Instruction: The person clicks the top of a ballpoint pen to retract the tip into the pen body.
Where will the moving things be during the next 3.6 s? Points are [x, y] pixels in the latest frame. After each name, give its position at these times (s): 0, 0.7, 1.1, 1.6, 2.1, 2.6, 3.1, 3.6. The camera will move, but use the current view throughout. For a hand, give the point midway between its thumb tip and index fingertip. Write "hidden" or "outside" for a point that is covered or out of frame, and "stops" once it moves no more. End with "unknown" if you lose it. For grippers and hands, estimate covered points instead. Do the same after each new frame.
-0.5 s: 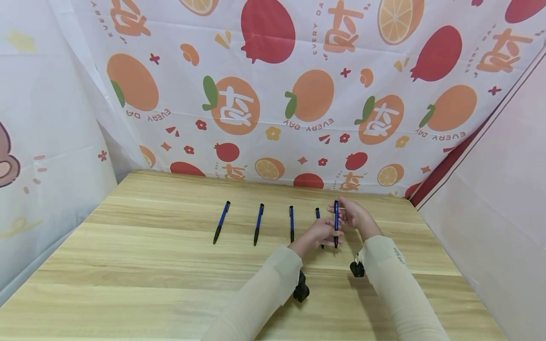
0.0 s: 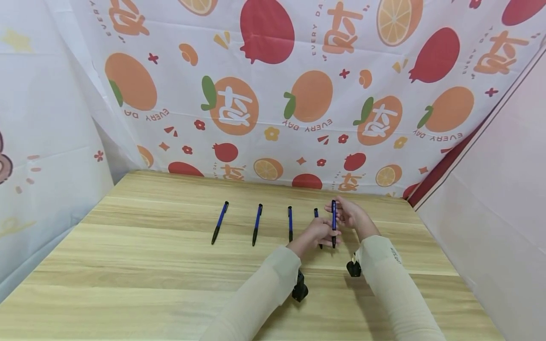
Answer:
left hand: [324, 230] [326, 232] [327, 232] [328, 233] [330, 233] [333, 234] [331, 240] [328, 236]
right hand: [317, 202] [317, 203] [317, 204] [318, 205] [320, 206] [323, 210] [324, 214] [323, 217]

